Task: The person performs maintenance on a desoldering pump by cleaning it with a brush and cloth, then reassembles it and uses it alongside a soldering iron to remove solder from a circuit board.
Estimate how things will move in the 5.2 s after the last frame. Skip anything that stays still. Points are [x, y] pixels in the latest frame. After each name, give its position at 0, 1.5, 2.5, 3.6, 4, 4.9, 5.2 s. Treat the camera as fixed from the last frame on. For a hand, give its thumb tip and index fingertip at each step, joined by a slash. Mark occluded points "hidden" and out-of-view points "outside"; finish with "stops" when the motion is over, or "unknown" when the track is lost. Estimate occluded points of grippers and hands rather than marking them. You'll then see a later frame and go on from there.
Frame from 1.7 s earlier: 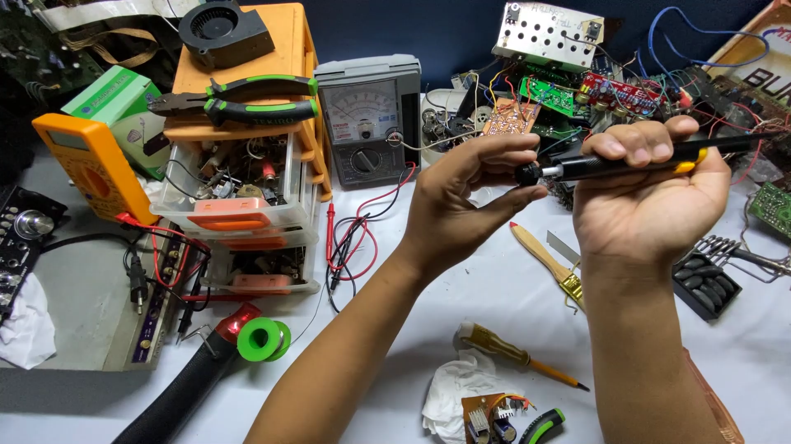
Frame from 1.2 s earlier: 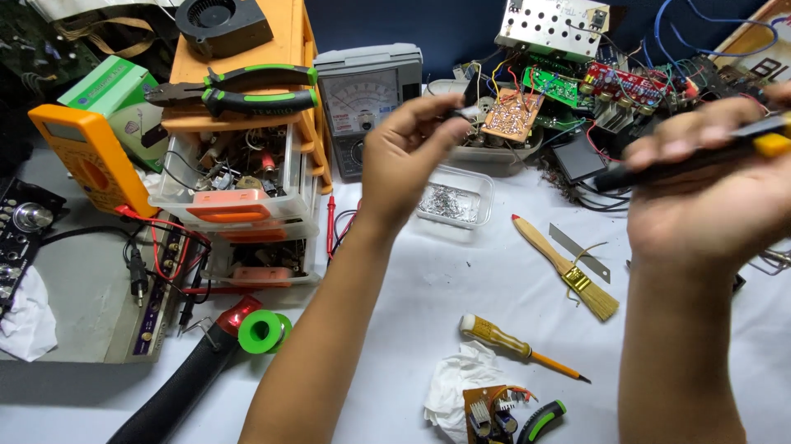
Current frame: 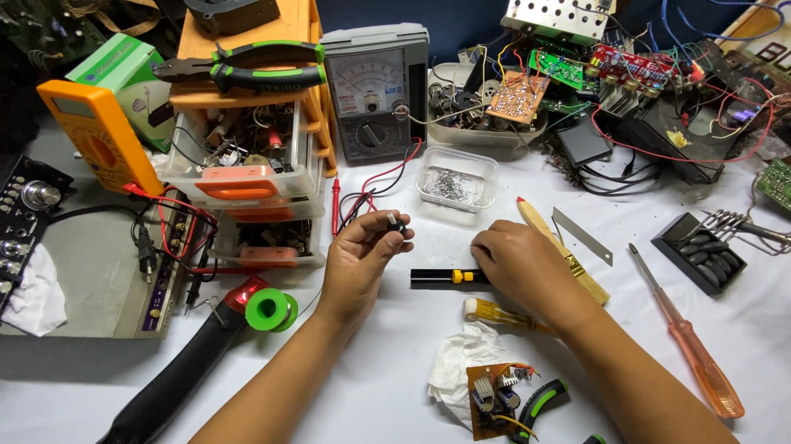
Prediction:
small black pump nozzle with white tip: [398, 226] [435, 264] [454, 230] [507, 388] [493, 301] [474, 186] [480, 178]
left hand: [399, 235]/[397, 214] [416, 257]/[428, 228] [435, 273]/[438, 234] [446, 306]/[453, 275] [422, 272]/[429, 250] [465, 205]/[460, 162] [481, 191]/[478, 163]
right hand: [477, 254]/[477, 248] [431, 275]/[428, 252] [446, 239]/[451, 216] [504, 378]/[500, 354] [521, 322]/[520, 309] [467, 198]/[475, 174] [474, 194]/[479, 164]

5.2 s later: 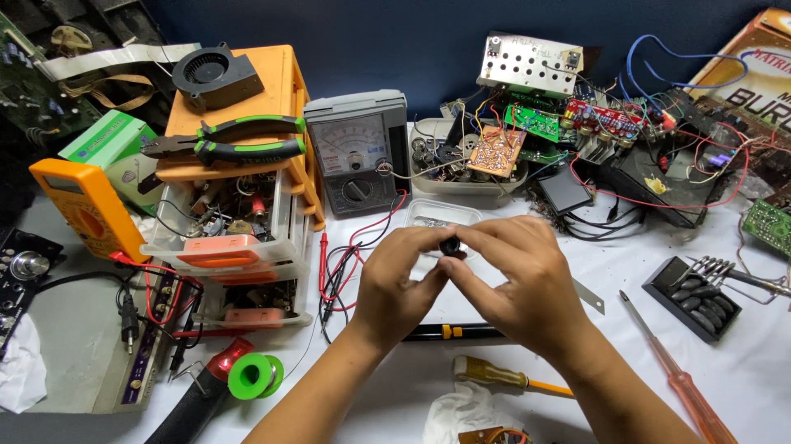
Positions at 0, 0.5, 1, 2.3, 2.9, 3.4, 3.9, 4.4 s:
small black pump nozzle with white tip: [451, 247] [427, 199] [460, 240] [474, 262] [427, 231] [429, 255] [435, 274] [431, 277]
left hand: [453, 259]/[448, 231] [423, 203]/[435, 185] [455, 252]/[454, 195] [457, 268]/[461, 230] [412, 239]/[428, 199] [420, 265]/[425, 229] [424, 283]/[430, 254] [419, 285]/[428, 254]
right hand: [445, 263]/[449, 233] [528, 234]/[526, 186] [472, 270]/[471, 217] [471, 279]/[468, 247] [465, 239]/[450, 199] [479, 368]/[457, 354] outside/[518, 418] outside/[505, 430]

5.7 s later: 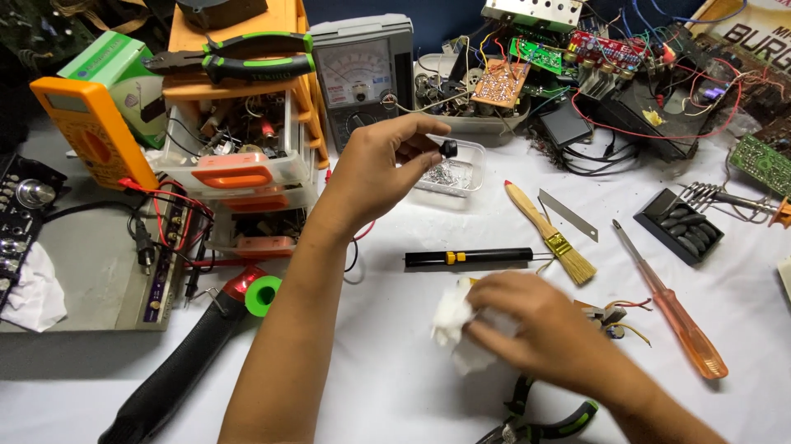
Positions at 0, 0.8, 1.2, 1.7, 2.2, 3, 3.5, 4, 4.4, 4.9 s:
small black pump nozzle with white tip: [447, 148] [449, 114] [453, 108] [459, 101] [459, 99] [464, 98] [458, 95] [451, 89] [450, 95] [452, 97]
crumpled white tissue: [461, 326] [477, 133] [482, 138] [482, 129] [481, 130] [484, 128] [488, 120] [484, 113] [483, 117] [501, 120]
left hand: [440, 160]/[451, 135] [440, 117]/[451, 99] [447, 116]/[458, 94] [455, 111]/[456, 89] [451, 102]/[456, 88] [453, 111]/[458, 85] [444, 103]/[452, 97] [437, 102]/[445, 97] [449, 110]/[446, 69] [450, 115]/[448, 71]
right hand: [467, 325]/[469, 312] [463, 123]/[455, 99] [470, 104]/[472, 95] [474, 114]/[475, 84] [476, 114]/[481, 86] [477, 100]/[486, 80] [497, 76]/[496, 66] [475, 92]/[466, 64] [473, 103]/[472, 73] [474, 111]/[472, 82]

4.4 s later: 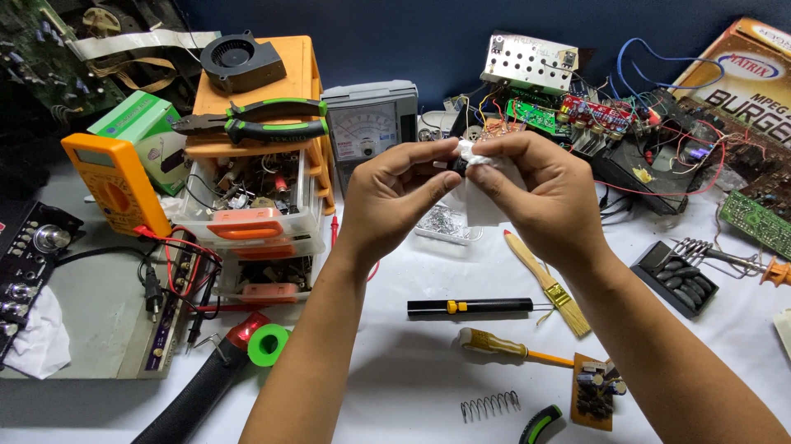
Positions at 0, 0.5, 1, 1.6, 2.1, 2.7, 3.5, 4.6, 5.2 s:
small black pump nozzle with white tip: [456, 165] [458, 168] [443, 157] [443, 165] [452, 175] [451, 180] [451, 181] [467, 189] [471, 192]
crumpled white tissue: [486, 184] [504, 190] [489, 235] [449, 383] stops
yellow screwdriver with orange shaft: [522, 352] [522, 352] [522, 352] [522, 352] [522, 352] [522, 352] [513, 345] [649, 126] [603, 119]
left hand: [455, 179]/[453, 143] [456, 183]/[455, 146] [443, 172]/[440, 140] [445, 179]/[448, 152] [455, 189]/[458, 160] [454, 192]/[456, 151] [454, 196]/[460, 169] [467, 207]/[476, 175] [471, 209]/[472, 184]
right hand: [477, 173]/[476, 146] [479, 182]/[477, 157] [468, 229]/[458, 221] [553, 271]/[532, 237] [578, 268]/[573, 267] [584, 260]/[570, 238] [554, 368]/[535, 369] [571, 167]/[587, 148] [536, 159]/[547, 142]

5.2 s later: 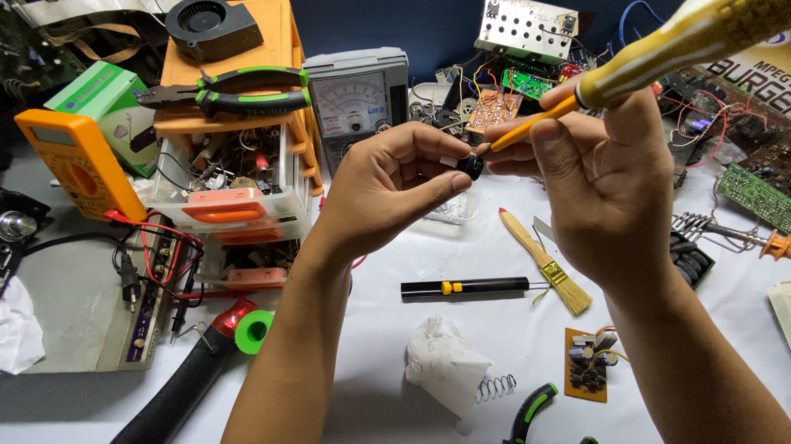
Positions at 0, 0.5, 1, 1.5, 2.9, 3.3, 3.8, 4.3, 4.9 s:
small black pump nozzle with white tip: [468, 165] [469, 168] [469, 171] [469, 173] [458, 177] stops
yellow screwdriver with orange shaft: [620, 75] [621, 70] [616, 70] [611, 76] [631, 79] [618, 83] [612, 84] [611, 93] [622, 112]
left hand: [468, 185]/[469, 157] [467, 185]/[472, 158] [465, 188]/[475, 159] [468, 185]/[473, 163] [459, 156]/[440, 177] [459, 156]/[443, 174] [458, 156]/[447, 172] [463, 154]/[442, 176] [465, 146]/[439, 178]
right hand: [541, 126]/[554, 105] [549, 123]/[546, 90] [549, 122]/[540, 88] [545, 128]/[534, 87] [564, 125]/[556, 93] [546, 133]/[540, 96] [539, 134]/[534, 98] [541, 140]/[531, 108] [543, 150]/[541, 118]

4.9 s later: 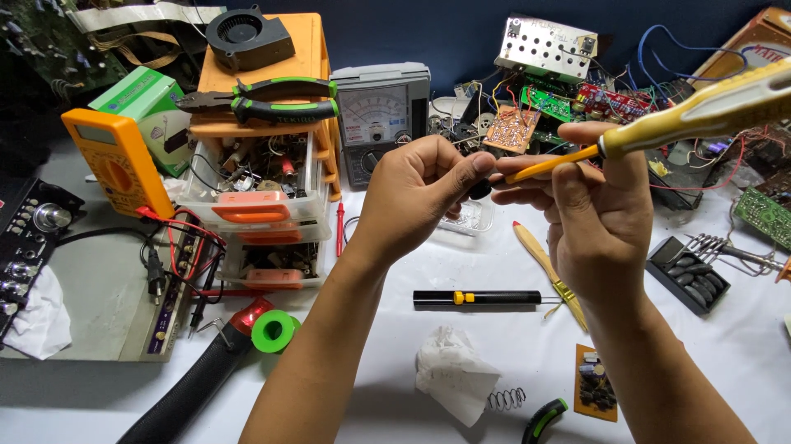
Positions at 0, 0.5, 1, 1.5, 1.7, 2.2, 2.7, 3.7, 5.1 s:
small black pump nozzle with white tip: [478, 187] [480, 179] [489, 166] [481, 162] [463, 153] [413, 129] [401, 125] [404, 118] [468, 202]
yellow screwdriver with orange shaft: [644, 133] [637, 171] [661, 153] [669, 130] [658, 113] [535, 103] [469, 122] [438, 243] [380, 381]
left hand: [489, 160]/[462, 188] [485, 155]/[475, 169] [484, 172]/[497, 159] [479, 163]/[475, 165] [465, 152]/[465, 155] [413, 126]/[419, 132] [394, 119]/[403, 120] [391, 135]/[420, 100] [466, 194]/[460, 210]
right hand: [566, 166]/[564, 136] [553, 181]/[561, 159] [572, 170]/[583, 148] [581, 159]/[583, 132] [586, 148]/[585, 127] [511, 141]/[512, 127] [461, 157]/[466, 142] [469, 263]/[453, 260] [473, 211]/[467, 187]

